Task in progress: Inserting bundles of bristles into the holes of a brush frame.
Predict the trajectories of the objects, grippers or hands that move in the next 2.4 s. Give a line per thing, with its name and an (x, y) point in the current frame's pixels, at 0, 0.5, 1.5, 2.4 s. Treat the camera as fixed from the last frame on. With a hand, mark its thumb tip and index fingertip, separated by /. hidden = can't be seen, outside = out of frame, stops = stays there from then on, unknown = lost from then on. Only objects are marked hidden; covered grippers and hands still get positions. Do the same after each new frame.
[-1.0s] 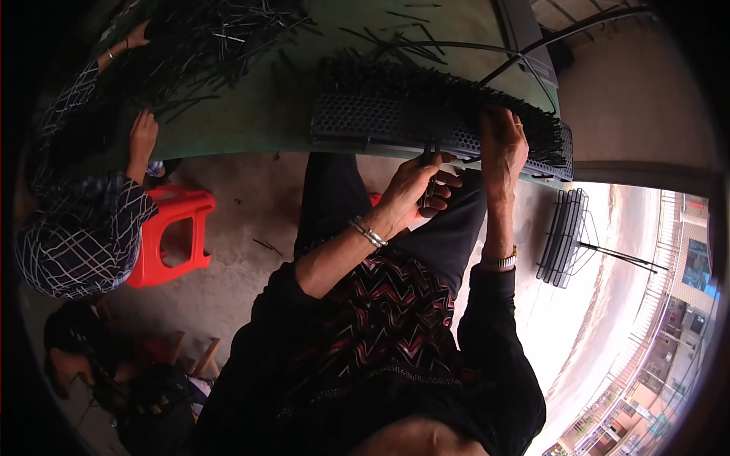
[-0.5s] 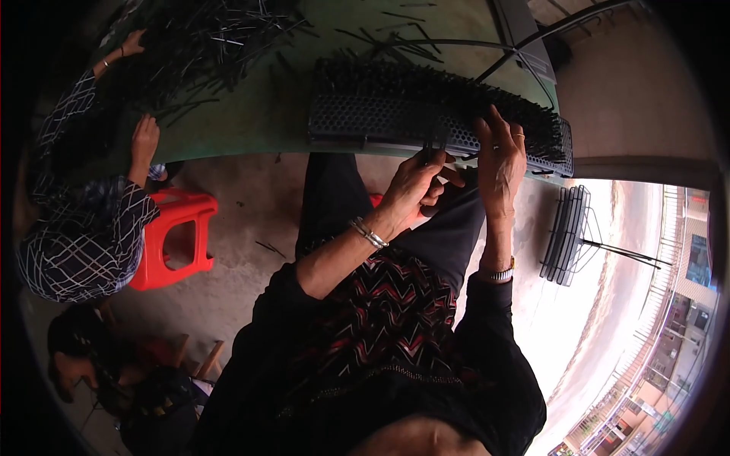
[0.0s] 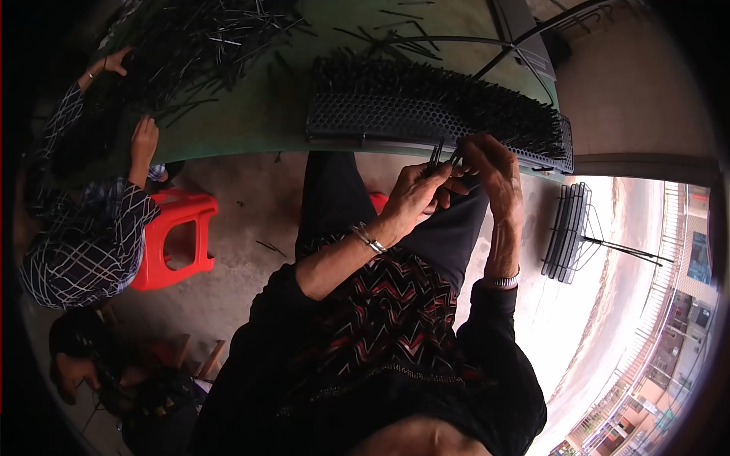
bunch of black bristles: (431, 168) (440, 186) (439, 173) (441, 180)
single black bristle bundle: (454, 156) (456, 173) (515, 136) (509, 134)
left hand: (448, 164)/(460, 172) (458, 179)/(467, 197) (448, 172)/(460, 184) (450, 180)/(461, 192)
right hand: (469, 147)/(463, 147) (468, 163)/(463, 163) (513, 130)/(515, 125) (508, 128)/(508, 125)

